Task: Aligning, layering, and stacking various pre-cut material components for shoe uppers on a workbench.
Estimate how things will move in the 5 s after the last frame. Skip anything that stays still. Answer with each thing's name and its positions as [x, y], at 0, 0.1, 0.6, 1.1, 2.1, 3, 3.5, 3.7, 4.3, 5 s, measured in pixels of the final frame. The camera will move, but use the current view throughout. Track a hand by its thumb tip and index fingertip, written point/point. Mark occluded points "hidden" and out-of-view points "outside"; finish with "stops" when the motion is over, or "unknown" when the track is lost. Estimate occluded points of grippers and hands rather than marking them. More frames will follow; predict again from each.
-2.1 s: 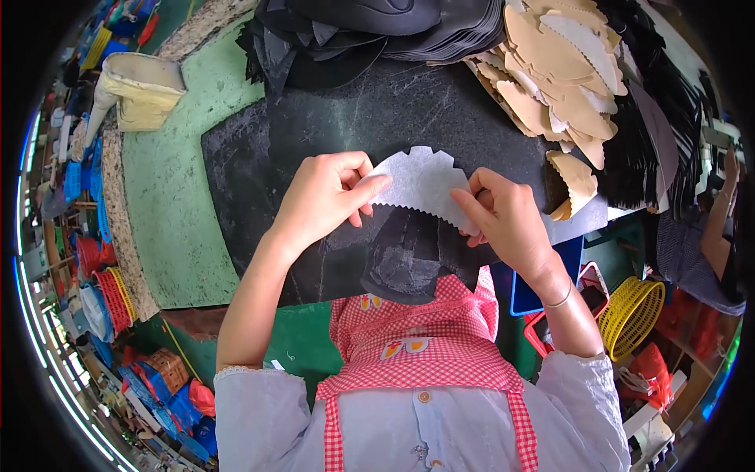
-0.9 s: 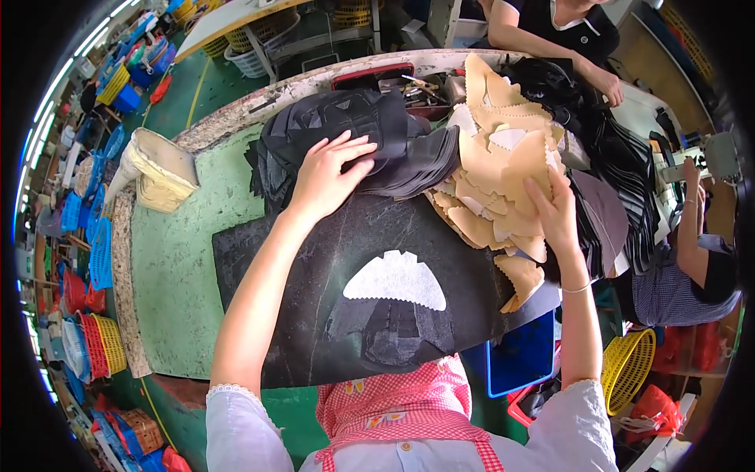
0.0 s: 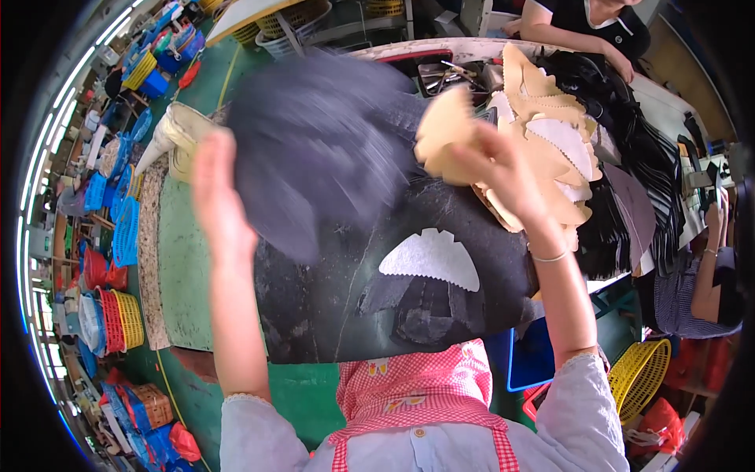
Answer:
white serrated toe liner: [448, 136] [472, 144] [470, 297] [462, 295] [432, 333] [416, 262] [417, 257] [417, 257] [417, 257] hidden
white serrated toe liner: hidden hidden hidden hidden hidden hidden hidden hidden [556, 151] [438, 211]
black shoe upper: [316, 147] [399, 260] [428, 280] [428, 280] [428, 280] [428, 280] [428, 280] [428, 280] hidden hidden
black shoe upper: hidden [384, 136] [384, 136] [384, 136] [384, 136] [384, 136] [384, 136] [390, 130] [432, 280] [425, 287]
tan backing paper: hidden hidden hidden hidden [551, 294] [549, 268] stops
left hand: [225, 133]/[240, 138] [340, 200]/[342, 198] [440, 284]/[430, 306] [452, 273]/[442, 297] [390, 333]/[398, 312] [390, 271]/[380, 284] [388, 238]/[369, 223] [426, 173]/[420, 126] [414, 292]/[435, 260] [446, 261]/[443, 287]
right hand: [456, 151]/[454, 147] [481, 139]/[479, 142] [494, 237]/[503, 223] [472, 290]/[464, 277] [537, 288]/[537, 246] [448, 252]/[460, 260] [466, 222]/[488, 223] [525, 159]/[538, 137] [570, 153]/[568, 140] [466, 283]/[463, 263]

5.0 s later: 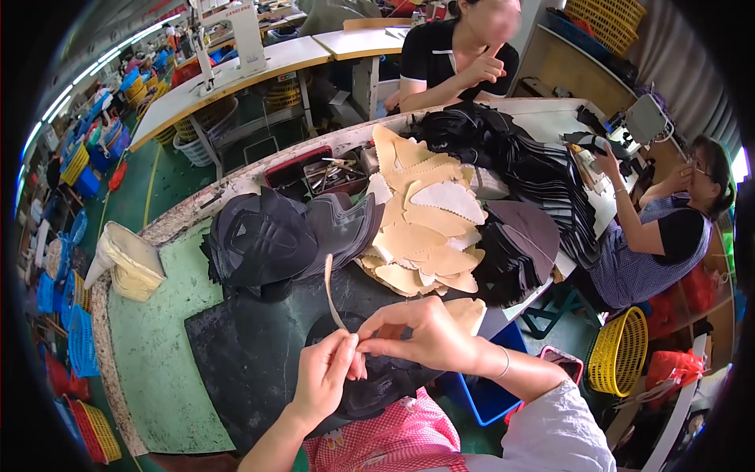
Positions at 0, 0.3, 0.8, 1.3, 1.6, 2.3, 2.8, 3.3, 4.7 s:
white serrated toe liner: [332, 301] [352, 303] [382, 320] [372, 320] [372, 325] [355, 410] [346, 371] [332, 339] [329, 349]
left hand: [348, 339]/[355, 359] [373, 346]/[369, 349] [387, 351]/[375, 372] [378, 353]/[374, 359] [387, 356]/[375, 367] [331, 402]/[360, 373] [300, 360]/[343, 353] [318, 347]/[311, 363] [266, 281]/[264, 284]
right hand: [369, 351]/[362, 336] [385, 350]/[382, 342] [393, 357]/[389, 352] [393, 354]/[391, 347] [393, 363]/[392, 355] [413, 380]/[388, 368] [381, 351]/[385, 344] [358, 325]/[370, 319] [294, 321]/[281, 289]

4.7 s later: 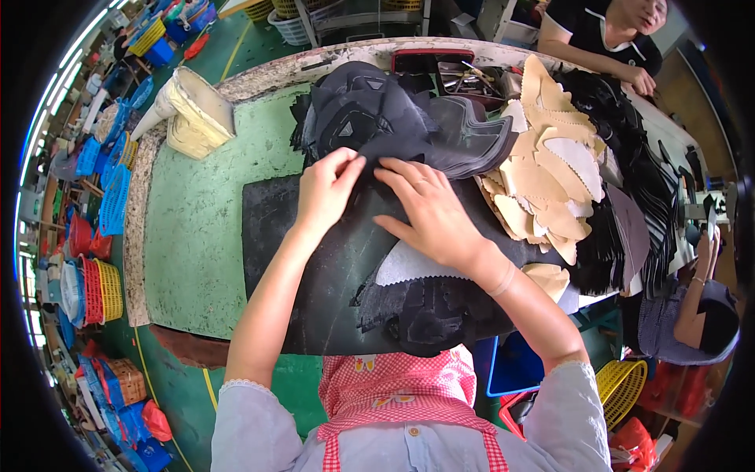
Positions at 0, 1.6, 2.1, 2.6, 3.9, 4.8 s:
white serrated toe liner: hidden [508, 281] [469, 221] [476, 245] [426, 340] [425, 242]
black shoe upper: [368, 118] [428, 285] stops
left hand: [362, 162]/[357, 165] [442, 257]/[414, 284] [431, 250]/[416, 272] [474, 285]/[467, 286] [389, 320]/[440, 317] [390, 245]/[366, 252]
right hand: [386, 217]/[385, 175] [537, 282]/[534, 267] [531, 297]/[531, 290] [487, 294]/[492, 284] [493, 328]/[487, 322] [463, 249]/[484, 254]

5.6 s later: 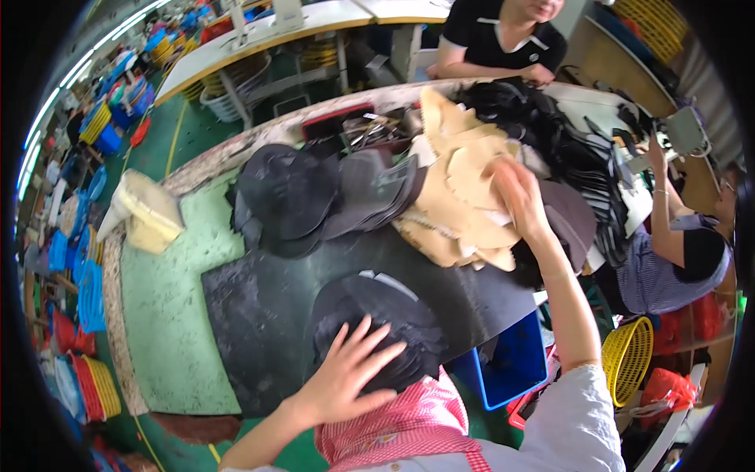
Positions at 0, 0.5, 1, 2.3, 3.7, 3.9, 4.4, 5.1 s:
white serrated toe liner: hidden [372, 296] [360, 289] [352, 319] [331, 306] stops
white serrated toe liner: hidden hidden hidden hidden hidden hidden [469, 187] [447, 242]
black shoe upper: [287, 189] [287, 189] [287, 189] [287, 189] [291, 220] [189, 216] [386, 337] [384, 341]
black shoe upper: hidden hidden hidden hidden [323, 260] [306, 247] stops
left hand: [391, 386]/[393, 339] [385, 326]/[394, 347] [406, 332]/[403, 334] [308, 311]/[335, 324] [253, 238]/[254, 239] [139, 233]/[150, 223] [368, 298]/[375, 280] [398, 295]/[408, 322]
right hand: [490, 174]/[482, 180] [406, 310]/[402, 297] [420, 329]/[415, 319] [399, 306]/[409, 305] [332, 315]/[321, 291] [370, 271]/[365, 249] [478, 174]/[481, 157] [410, 291]/[413, 285]

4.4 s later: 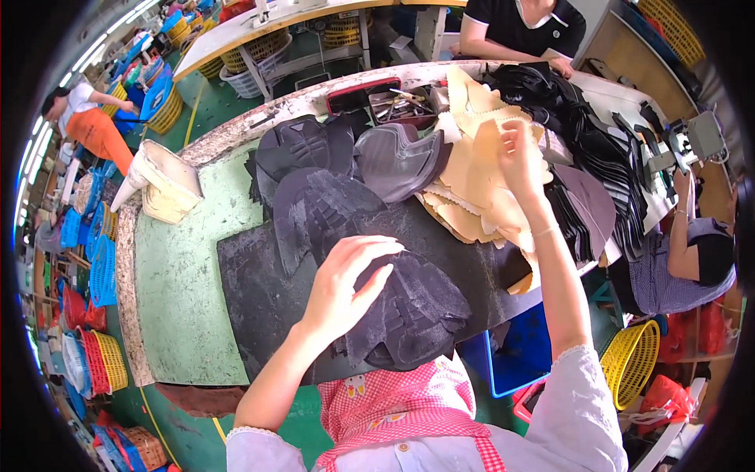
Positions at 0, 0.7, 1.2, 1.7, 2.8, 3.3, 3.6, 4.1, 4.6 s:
white serrated toe liner: [487, 163] [460, 209] [433, 264] [417, 236] [448, 289] [405, 282] [481, 286] [438, 283] [397, 339]
tan backing paper: hidden hidden hidden hidden hidden hidden hidden [445, 308] [525, 292]
left hand: [383, 266]/[392, 248] [416, 262]/[424, 292] [416, 272]/[436, 298] [413, 279]/[422, 290] [391, 313]/[385, 327] [428, 328]/[420, 328] [376, 340]/[366, 337] [432, 321]/[433, 313] [371, 338]/[364, 336]
right hand: [497, 151]/[500, 133] [428, 258]/[431, 253] [443, 274]/[406, 228] [428, 281]/[426, 264] [518, 255]/[500, 255] [448, 318]/[445, 311] [540, 250]/[527, 252] [454, 317]/[455, 313] [514, 277]/[512, 253]

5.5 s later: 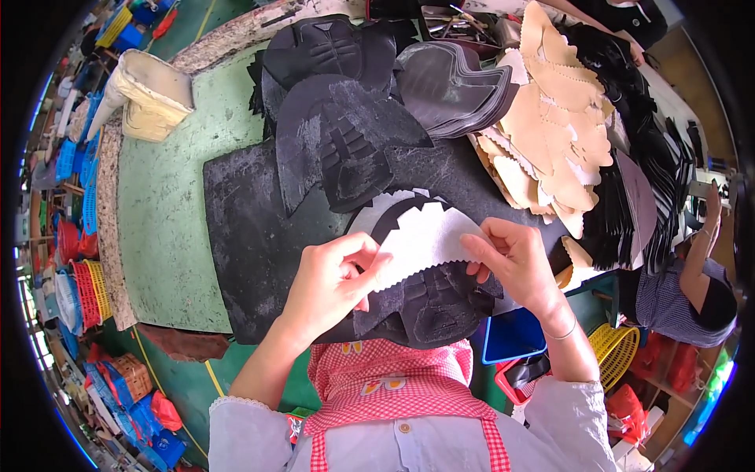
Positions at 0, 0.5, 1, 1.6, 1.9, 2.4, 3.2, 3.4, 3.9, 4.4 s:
white serrated toe liner: [427, 238] [414, 232] [418, 212] stops
white serrated toe liner: hidden hidden hidden [551, 181] [489, 295] [426, 190] [454, 300] [413, 321] [415, 239] [408, 239]
black shoe upper: [342, 136] [342, 136] [377, 153] [426, 278] stops
tan backing paper: hidden hidden hidden hidden hidden hidden [523, 255] [555, 300] [580, 265] [580, 265]
left hand: [387, 259]/[375, 266] [357, 257]/[322, 260] [368, 234]/[376, 191] [419, 264]/[442, 262] [440, 292]/[441, 327] [445, 268]/[444, 285] [435, 307]/[433, 292] [363, 317]/[391, 295] [375, 249]/[364, 266] [359, 105]/[341, 68]
right hand: [465, 239]/[476, 257] [464, 226]/[495, 230] [516, 147]/[533, 129] [575, 179]/[568, 162] [528, 294]/[529, 303] [461, 283]/[460, 260] [561, 246]/[545, 250] [546, 273]/[546, 242] [462, 233]/[472, 233] [444, 235]/[470, 236]

